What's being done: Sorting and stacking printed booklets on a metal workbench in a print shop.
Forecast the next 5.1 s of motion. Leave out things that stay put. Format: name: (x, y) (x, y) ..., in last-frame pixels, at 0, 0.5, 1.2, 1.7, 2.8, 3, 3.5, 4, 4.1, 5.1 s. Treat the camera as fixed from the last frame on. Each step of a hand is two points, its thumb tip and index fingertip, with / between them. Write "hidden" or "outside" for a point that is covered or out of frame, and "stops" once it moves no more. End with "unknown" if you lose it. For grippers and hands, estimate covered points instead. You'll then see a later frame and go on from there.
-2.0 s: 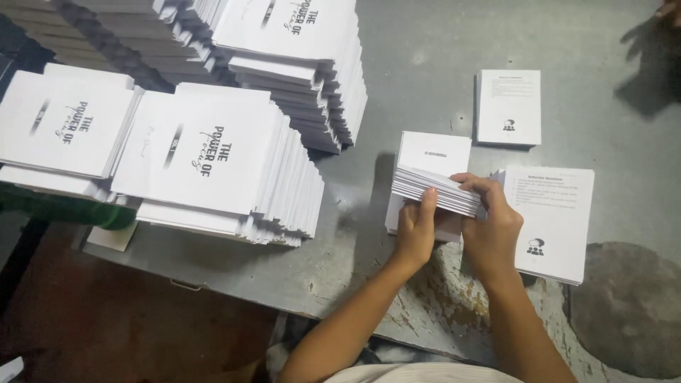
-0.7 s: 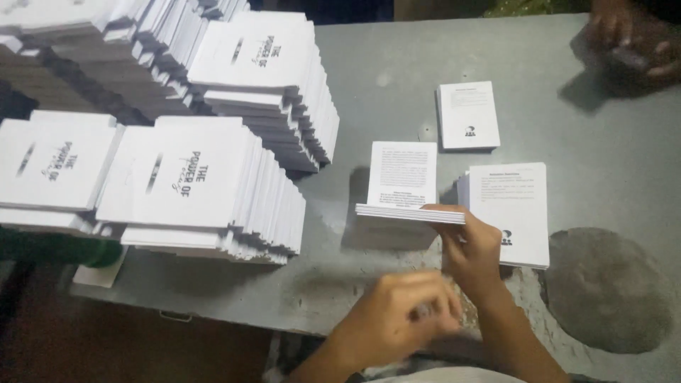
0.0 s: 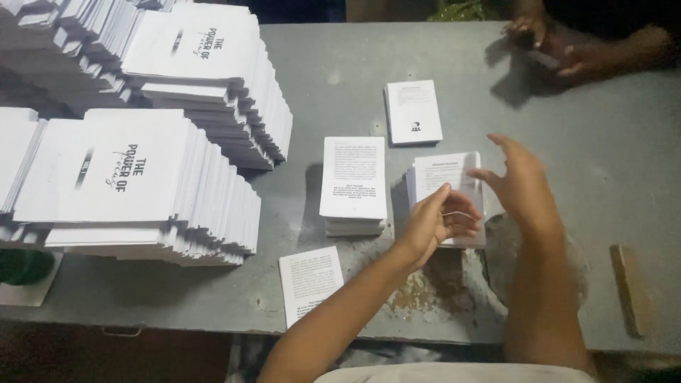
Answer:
white booklet section with title page: (312, 283) (312, 283) (312, 283) (312, 283) (337, 334) (331, 334) (345, 313) (351, 308) (352, 305) (274, 322)
white booklet section with questions page: (448, 186) (447, 186) (442, 204) (441, 261) (333, 333) (326, 335) (337, 317) (343, 311) (345, 308) hidden
left hand: (447, 186)/(470, 204) (437, 183)/(467, 201) (442, 204)/(459, 193) (280, 309)/(282, 346) (322, 336)/(271, 286) (312, 334)/(312, 330) (314, 327)/(308, 318) (311, 327)/(305, 314) (312, 327)/(305, 315) (247, 352)/(238, 323)
right hand: (472, 172)/(490, 136) (474, 190)/(471, 179) (482, 208)/(461, 196) (467, 245)/(470, 227) (365, 348)/(351, 328) (357, 348)/(347, 332) (366, 318)/(364, 303) (373, 311)/(368, 294) (372, 306)/(368, 292) (306, 342)/(306, 312)

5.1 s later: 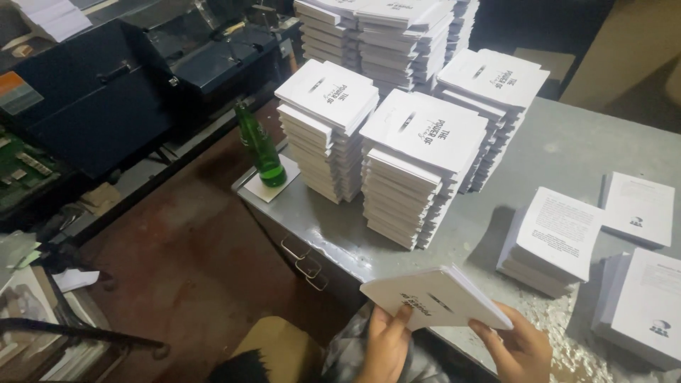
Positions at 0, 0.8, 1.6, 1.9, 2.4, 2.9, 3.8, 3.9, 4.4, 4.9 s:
white booklet section with title page: (436, 299) (409, 306) (421, 122) (419, 126) stops
left hand: (406, 307)/(400, 284) (385, 286)/(377, 249) (397, 184)/(394, 167) (392, 183)/(391, 170) (389, 180)/(392, 170) (478, 243)/(493, 243) (577, 211)/(564, 239) (576, 214)/(569, 240) (577, 216)/(581, 238) (570, 235)/(571, 231)
right hand: (474, 326)/(483, 302) (451, 323)/(437, 302) (437, 136)/(447, 135) (443, 140)/(449, 141) (470, 121)/(469, 149) (597, 223)/(606, 196) (590, 249)/(591, 232) (591, 250)/(593, 237) (590, 254)/(598, 236) (591, 255)/(611, 222)

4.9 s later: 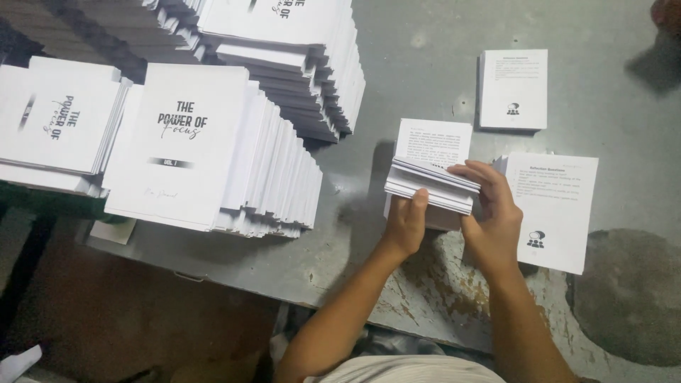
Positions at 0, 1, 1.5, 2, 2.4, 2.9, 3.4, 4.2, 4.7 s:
white booklet section with title page: (433, 187) (423, 222) (384, 282) stops
white booklet section with questions page: (549, 212) (549, 212) (549, 212) (545, 205) (544, 203) (535, 223) (535, 226) (542, 214) (527, 261)
left hand: (431, 190)/(438, 172) (395, 360)/(384, 368) (512, 364)/outside (560, 198)/(572, 225) (542, 194)/(564, 216) (530, 219)/(555, 206) (524, 230)/(547, 237) (524, 219)/(566, 245) (329, 316)/(348, 335)
right hand: (457, 204)/(465, 165) (455, 232)/(451, 220) (475, 280)/(465, 283) (564, 199)/(593, 162) (567, 210)/(587, 198) (576, 230)/(582, 226) (569, 230)/(577, 223) (575, 213)/(571, 208) (569, 255)/(574, 244)

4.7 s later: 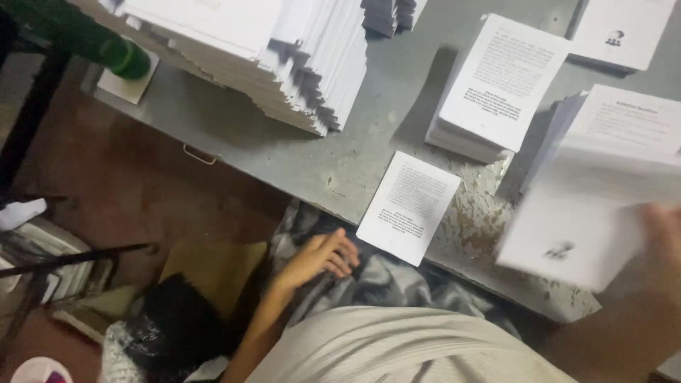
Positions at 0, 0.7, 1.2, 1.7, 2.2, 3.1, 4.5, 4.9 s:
white booklet section with title page: (409, 207) (463, 247) (420, 253) (423, 252) (430, 225) (414, 218) outside outside
white booklet section with questions page: (583, 213) (475, 252) (419, 253) (419, 254) (429, 224) hidden hidden hidden
left hand: (341, 228)/(355, 252) (437, 325)/(438, 290) (393, 249)/(390, 238) (389, 255)/(379, 252) (380, 247)/(371, 244) (372, 230)/(374, 210) (24, 288)/(63, 276) outside/(5, 266)
right hand: (627, 219)/(637, 209) (453, 264)/(470, 229) (442, 277)/(443, 248) (446, 244)/(459, 246) (457, 208)/(457, 182) (447, 232)/(452, 203) outside outside

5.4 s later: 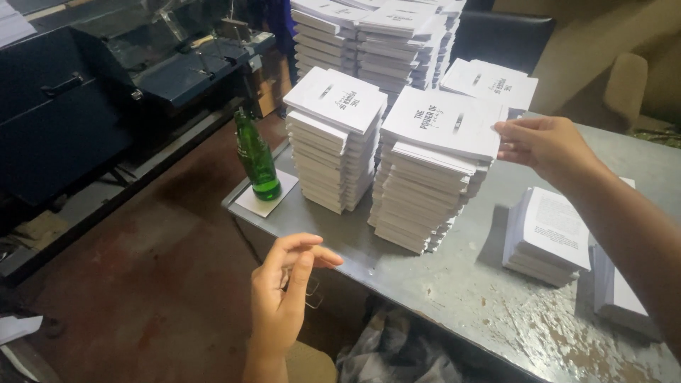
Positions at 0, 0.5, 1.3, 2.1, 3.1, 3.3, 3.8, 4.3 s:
white booklet section with title page: (557, 227) (557, 227) (546, 231) (572, 212) (557, 238) (560, 241) (557, 235) (548, 237)
left hand: (307, 254)/(321, 245) (315, 252)/(326, 242) (427, 286)/(433, 290) (596, 225)/(579, 244) (578, 230)/(573, 225) (581, 227)/(579, 236) (570, 231)/(566, 235) (558, 234)/(554, 238)
right hand: (495, 127)/(499, 129) (496, 132)/(497, 134) (566, 235)/(581, 199) (598, 234)/(594, 218) (583, 258)/(584, 226) (601, 249)/(591, 226) (613, 237)/(611, 218) (604, 238)/(604, 225)

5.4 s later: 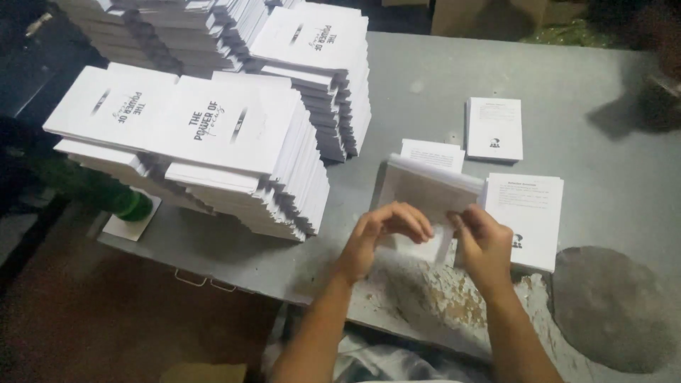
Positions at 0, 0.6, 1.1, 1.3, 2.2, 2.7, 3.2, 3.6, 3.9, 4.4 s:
white booklet section with title page: (428, 204) (373, 290) (373, 290) (373, 290) (373, 290) (373, 290) (373, 290) (373, 290) (382, 296) (418, 298)
white booklet section with questions page: (525, 220) (525, 220) (525, 220) (525, 220) (516, 220) (520, 224) (513, 230) (541, 236) (451, 299) (438, 310)
left hand: (376, 215)/(421, 235) (433, 227)/(444, 240) (497, 193)/(526, 215) (497, 197)/(525, 219) (505, 216)/(520, 211) (508, 230)/(496, 259) (500, 233)/(513, 248) (366, 249)/(370, 279) (348, 314)/(352, 332) (409, 342)/(402, 335)
right hand: (449, 218)/(447, 207) (483, 282)/(478, 264) (529, 206)/(559, 181) (530, 202)/(561, 177) (555, 231)/(546, 222) (553, 230)/(560, 206) (537, 225)/(531, 202) (572, 228)/(571, 233) (462, 281)/(460, 280) (446, 290)/(445, 270)

